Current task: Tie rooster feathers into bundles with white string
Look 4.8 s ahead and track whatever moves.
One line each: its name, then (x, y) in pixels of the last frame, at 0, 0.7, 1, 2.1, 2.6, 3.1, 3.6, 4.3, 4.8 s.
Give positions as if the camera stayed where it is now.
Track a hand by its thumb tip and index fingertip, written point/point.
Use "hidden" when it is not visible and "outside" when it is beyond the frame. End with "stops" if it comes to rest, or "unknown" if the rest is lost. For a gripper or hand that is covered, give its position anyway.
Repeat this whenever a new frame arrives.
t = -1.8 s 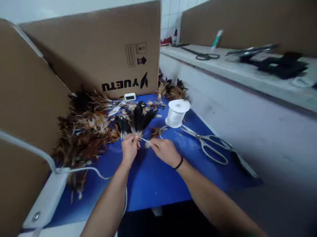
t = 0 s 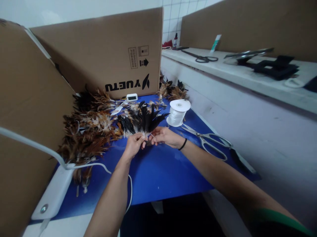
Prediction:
black feather bundle: (148, 122) (147, 122) (147, 122) (155, 124) (157, 124) (160, 123) (159, 125) (153, 125) (152, 126)
right hand: (153, 141)/(150, 135) (151, 137)/(147, 139) (151, 137)/(147, 138) (148, 137)/(146, 136) (150, 135)/(146, 136) (150, 133)/(151, 138) (150, 133)/(153, 137) (149, 141)/(153, 146) (150, 142)/(150, 145)

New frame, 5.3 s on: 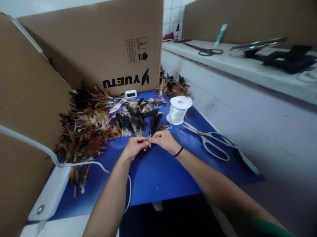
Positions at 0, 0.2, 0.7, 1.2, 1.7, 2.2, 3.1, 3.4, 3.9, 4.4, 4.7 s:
black feather bundle: (154, 124) (154, 124) (154, 123) (154, 122) (157, 121) (155, 120) (150, 122) (149, 122) (144, 122) stops
left hand: (151, 143)/(151, 141) (150, 141)/(148, 144) (145, 135)/(146, 139) (148, 135)/(148, 137) (151, 138)/(152, 137) (150, 136)/(150, 140) (148, 136)/(148, 139) (150, 138)/(151, 141) (150, 137)/(151, 139) (150, 138)/(151, 139) (151, 141)/(153, 140)
right hand: (150, 139)/(152, 143) (150, 140)/(152, 143) (147, 137)/(150, 141) (149, 135)/(151, 139) (150, 132)/(151, 138) (150, 133)/(151, 139) (149, 135)/(149, 139) (150, 137)/(153, 144) (150, 137)/(151, 142) (151, 139)/(152, 140) (152, 141)/(154, 141)

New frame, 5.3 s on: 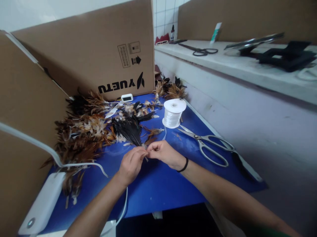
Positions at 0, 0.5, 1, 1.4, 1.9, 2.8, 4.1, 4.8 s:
black feather bundle: (133, 132) (130, 138) (128, 138) (129, 140) (132, 142) (136, 146) stops
white string: (165, 134) (165, 134) (165, 134) (165, 134) (165, 134) (160, 137) (147, 140) (147, 141)
left hand: (144, 155)/(147, 154) (144, 158)/(141, 158) (145, 159)/(138, 158) (146, 159)/(142, 159) (148, 161)/(144, 160) (149, 160)/(146, 163) (143, 155)/(139, 155) (143, 156)/(137, 157)

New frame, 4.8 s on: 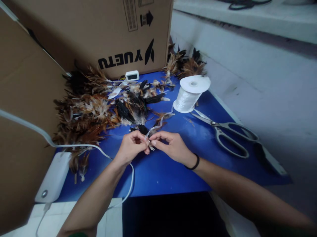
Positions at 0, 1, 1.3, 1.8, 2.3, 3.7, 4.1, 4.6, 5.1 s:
black feather bundle: (143, 132) (144, 127) (144, 123) (147, 125) (152, 127) (156, 127) (157, 127) (157, 123) (155, 114)
white string: (158, 125) (161, 125) (162, 124) (163, 123) (164, 123) (162, 126) (161, 127) (155, 116) (159, 118)
left hand: (152, 142)/(145, 142) (151, 145)/(148, 143) (150, 145)/(150, 144) (150, 144)/(150, 145) (151, 143)/(149, 143) (146, 137)/(139, 136) (146, 138)/(135, 137) (147, 135)/(140, 129) (153, 141)/(149, 136)
right hand: (153, 141)/(150, 142) (151, 143)/(153, 140) (152, 140)/(152, 141) (152, 140)/(152, 142) (153, 139)/(154, 141) (155, 138)/(157, 140) (157, 142)/(158, 145) (159, 141)/(157, 142) (156, 143)/(152, 145)

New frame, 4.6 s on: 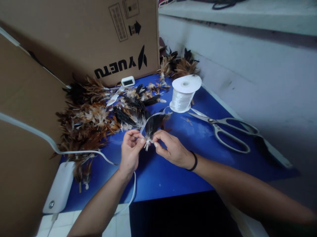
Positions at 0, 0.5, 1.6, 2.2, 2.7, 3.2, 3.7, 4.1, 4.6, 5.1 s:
black feather bundle: (153, 126) (150, 118) (156, 120) (145, 114) (136, 112) (133, 112) (127, 112) (126, 113) stops
large silver scissors: (221, 127) (221, 127) (221, 127) (221, 127) (221, 127) (221, 127) (224, 133) (226, 136) (187, 187) (166, 177)
white string: (150, 119) (155, 121) (161, 125) (155, 131) (152, 132) (153, 131) (153, 132) (153, 131) stops
left hand: (144, 139)/(137, 133) (150, 144)/(146, 140) (151, 143)/(151, 142) (146, 139)/(143, 137) (140, 137)/(139, 135) (137, 135)/(137, 134) (136, 135)/(134, 133) (135, 135)/(133, 133) (138, 137)/(134, 136) (139, 139)/(136, 139)
right hand: (156, 144)/(154, 145) (153, 146)/(150, 148) (156, 131)/(158, 133) (158, 128)/(159, 133) (157, 129)/(158, 133) (202, 129)/(198, 127) unknown

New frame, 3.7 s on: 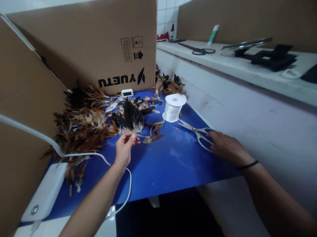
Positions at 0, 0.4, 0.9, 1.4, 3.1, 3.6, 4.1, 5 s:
black feather bundle: (130, 116) (128, 117) (127, 118) (128, 119) (116, 116) (101, 113) (73, 112) hidden
large silver scissors: (204, 137) (205, 141) (178, 174) (162, 166) (199, 142) (195, 141) (200, 144) (200, 144)
white string: (149, 136) (149, 135) (150, 134) (151, 133) (154, 129) stops
left hand: (136, 135)/(133, 135) (135, 136)/(133, 135) (138, 137)/(134, 137) (139, 139)/(135, 140) (128, 131)/(126, 133) (110, 129)/(107, 130) (83, 133)/(80, 133) (110, 126)/(108, 126)

